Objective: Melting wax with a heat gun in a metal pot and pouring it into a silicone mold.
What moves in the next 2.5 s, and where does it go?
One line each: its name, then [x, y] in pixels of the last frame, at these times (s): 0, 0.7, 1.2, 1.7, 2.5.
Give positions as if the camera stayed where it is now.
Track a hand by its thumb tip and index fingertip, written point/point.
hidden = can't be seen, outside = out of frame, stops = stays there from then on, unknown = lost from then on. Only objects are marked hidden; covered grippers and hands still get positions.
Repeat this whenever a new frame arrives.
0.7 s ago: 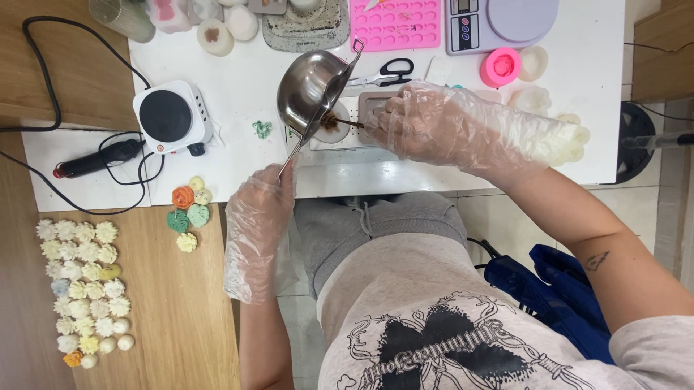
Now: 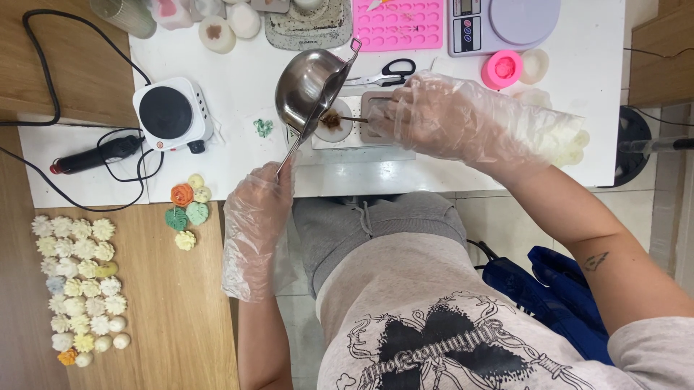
thin metal spoon: [354, 119] [353, 119] [361, 91] [372, 118] [364, 113]
right hand: [406, 114]/[383, 106] [399, 123]/[386, 110] [379, 102]/[385, 95] [381, 126]/[380, 117] [391, 120]/[385, 115]

